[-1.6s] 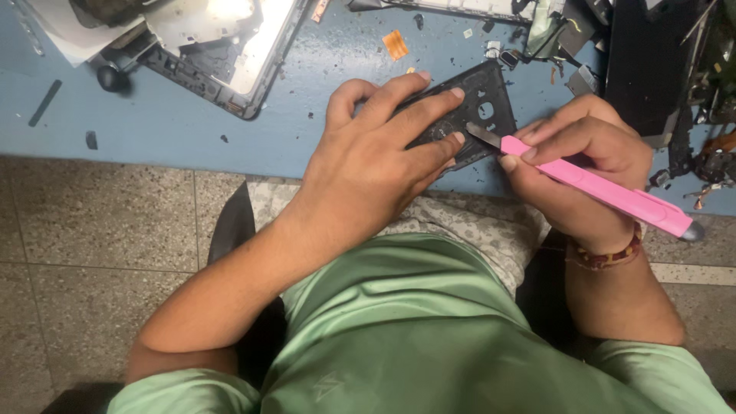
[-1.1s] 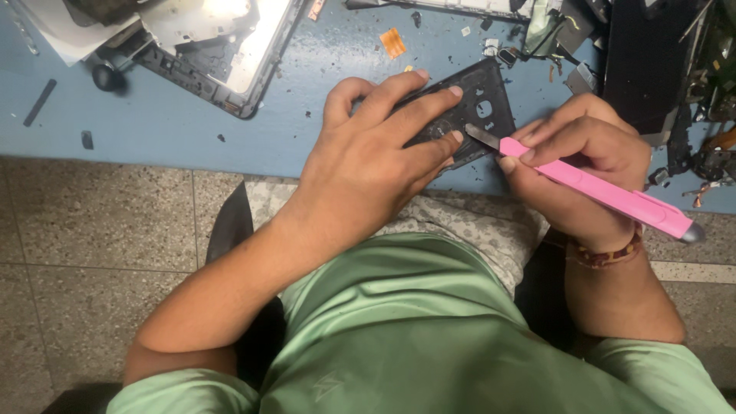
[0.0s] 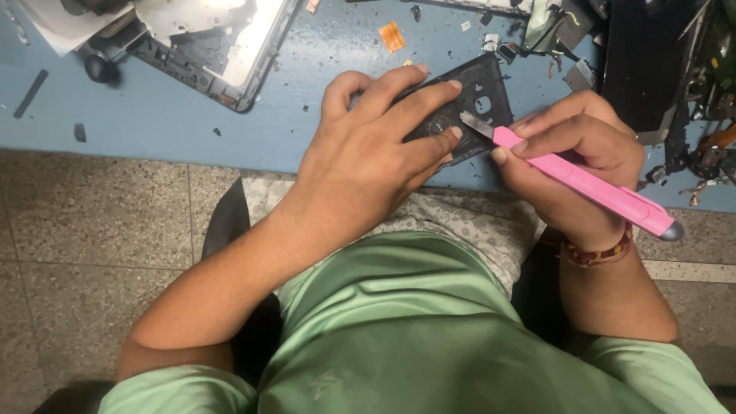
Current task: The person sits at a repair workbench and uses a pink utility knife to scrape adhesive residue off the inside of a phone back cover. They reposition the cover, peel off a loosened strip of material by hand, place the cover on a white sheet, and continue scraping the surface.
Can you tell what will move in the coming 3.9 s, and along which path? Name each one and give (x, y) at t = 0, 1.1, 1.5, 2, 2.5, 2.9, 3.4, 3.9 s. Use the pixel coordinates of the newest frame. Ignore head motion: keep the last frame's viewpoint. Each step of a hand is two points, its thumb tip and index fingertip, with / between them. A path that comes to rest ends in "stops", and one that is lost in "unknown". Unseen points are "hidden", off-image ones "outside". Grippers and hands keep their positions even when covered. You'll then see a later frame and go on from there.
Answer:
pink utility knife: (573, 176) (570, 176) (576, 175) (562, 168) (572, 171) (562, 169) (576, 176) (558, 169)

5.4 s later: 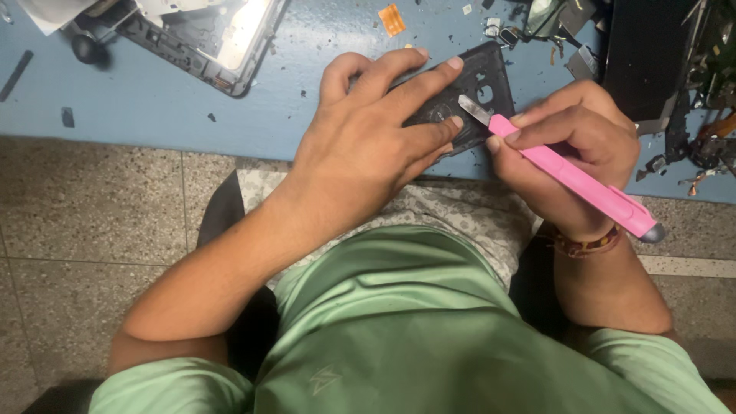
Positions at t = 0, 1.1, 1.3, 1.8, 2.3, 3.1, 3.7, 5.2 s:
pink utility knife: (561, 169) (548, 160) (553, 160) (547, 158) (536, 157) (540, 157) (574, 157) (598, 210)
left hand: (446, 155)/(454, 129) (446, 155)/(453, 129) (446, 156)/(453, 126) (446, 156)/(452, 128) (446, 156)/(453, 130) (447, 158)/(449, 132) (444, 159)/(435, 141) (422, 158)/(413, 126)
right hand: (489, 138)/(515, 137) (485, 139)/(508, 130) (488, 138)/(512, 131) (479, 137)/(503, 125) (477, 143)/(498, 130) (478, 144)/(498, 129) (511, 128)/(539, 123) (565, 156)/(537, 123)

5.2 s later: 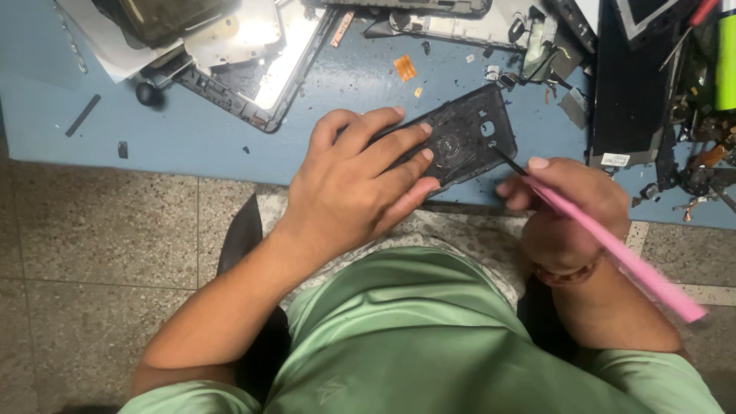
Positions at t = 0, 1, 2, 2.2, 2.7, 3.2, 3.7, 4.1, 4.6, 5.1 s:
pink utility knife: (598, 233) (589, 163) (506, 227) (501, 222) (502, 220) (497, 223) (495, 224) (495, 215) (500, 211) (503, 210)
left hand: (431, 185)/(422, 156) (429, 186)/(413, 173) stops
right hand: (564, 183)/(537, 153) (634, 153)/(541, 140) (463, 207)/(470, 197) (460, 204)/(469, 193) (465, 199)/(474, 193) (458, 196)/(464, 193) (463, 207)/(463, 197) (460, 197)/(463, 191) (463, 186)/(473, 184) (468, 181)/(481, 181)

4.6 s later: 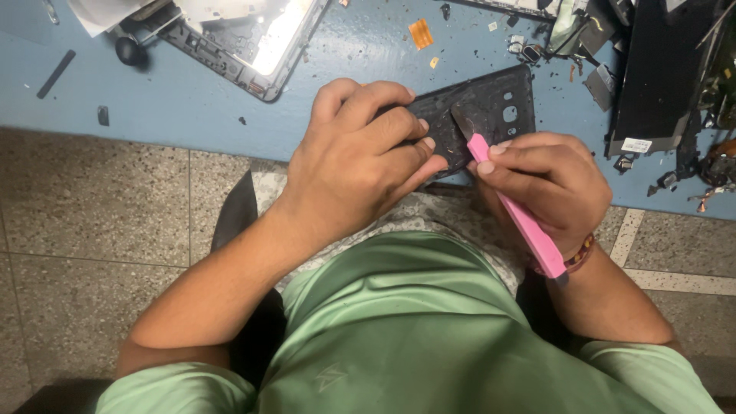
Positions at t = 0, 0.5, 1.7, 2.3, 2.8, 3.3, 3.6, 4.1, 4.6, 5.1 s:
pink utility knife: (509, 197) (513, 195) (501, 207) (509, 200) (583, 207) (510, 167) (508, 153) (538, 141) (573, 159) (579, 160)
black phone back cover: (457, 124) (457, 124) (457, 124) (459, 125) (470, 124) (464, 124) (462, 127) (476, 135) (491, 147) (491, 147)
left hand: (432, 167)/(419, 151) (432, 167)/(420, 152) (432, 167)/(420, 152) (437, 167)/(424, 150) (434, 166)/(422, 150) (434, 167)/(430, 135) (435, 168)/(432, 130) (432, 160)/(437, 119) (466, 142)/(467, 117) (455, 118)/(474, 92)
right hand: (471, 169)/(483, 168) (477, 164)/(492, 164) (464, 185)/(468, 179) (470, 172)/(483, 170) (555, 135)/(544, 138) (444, 182)/(490, 101) (444, 163)/(497, 67) (479, 117)/(502, 95) (488, 129)/(500, 117) (489, 124)/(502, 118)

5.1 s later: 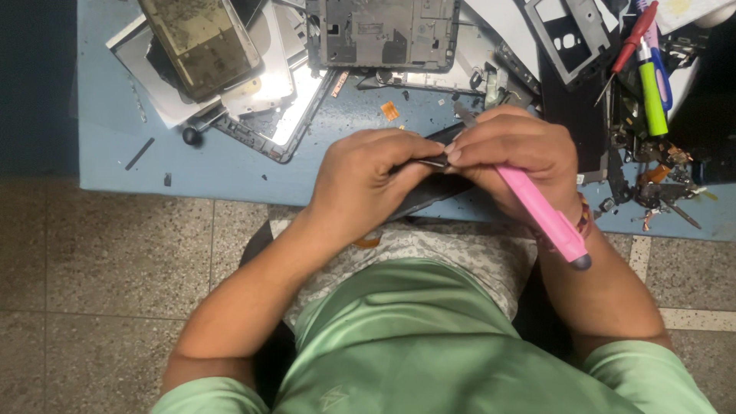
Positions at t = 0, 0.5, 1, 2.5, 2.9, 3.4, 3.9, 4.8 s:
pink utility knife: (523, 190) (544, 182) (519, 126) (566, 154) (558, 150) (502, 167) (518, 162) (549, 171)
thin black square sheet: (435, 163) (445, 158) (457, 152) (442, 129) (441, 128) (452, 113) (457, 116) (459, 139)
left hand: (427, 165)/(438, 145) (438, 171)/(463, 126) (455, 158)/(484, 131) (446, 149)/(452, 94) (443, 155)/(452, 110) (421, 117)/(445, 96) (428, 134)/(452, 96) (440, 154)/(456, 129)
right hand: (453, 168)/(460, 162) (469, 155)/(480, 149) (483, 89)/(524, 39) (483, 123)/(486, 109) (478, 123)/(482, 109) (422, 142)/(457, 88) (451, 139)/(471, 102) (462, 140)/(468, 137)

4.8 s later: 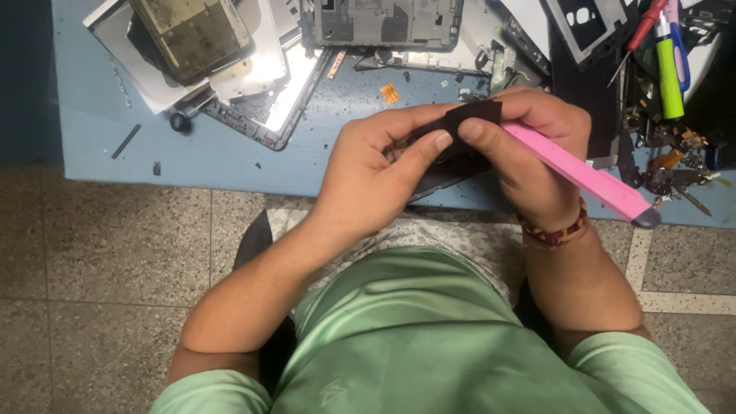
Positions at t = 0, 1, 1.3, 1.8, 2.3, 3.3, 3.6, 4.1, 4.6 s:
pink utility knife: (558, 158) (593, 157) (544, 171) (552, 185) (585, 159) (543, 110) (508, 137) (523, 110) (486, 179)
thin black square sheet: (462, 124) (451, 141) (462, 132) (467, 145) (445, 162) (468, 155) (457, 155) (445, 145) (366, 139)
left hand: (442, 140)/(460, 113) (439, 151)/(417, 153) (438, 152)/(432, 150) (424, 155)/(452, 131) (420, 162)/(433, 157) (443, 179)/(472, 140) (430, 150)/(467, 119) (427, 145)/(444, 104) (377, 131)/(367, 122)
right hand: (466, 125)/(472, 122) (482, 130)/(496, 154) (467, 149)/(467, 136) (465, 147)/(469, 130) (498, 132)/(492, 100) (533, 33)/(558, 6) (492, 75)/(518, 50) (493, 84)/(518, 59) (454, 207)/(442, 129)

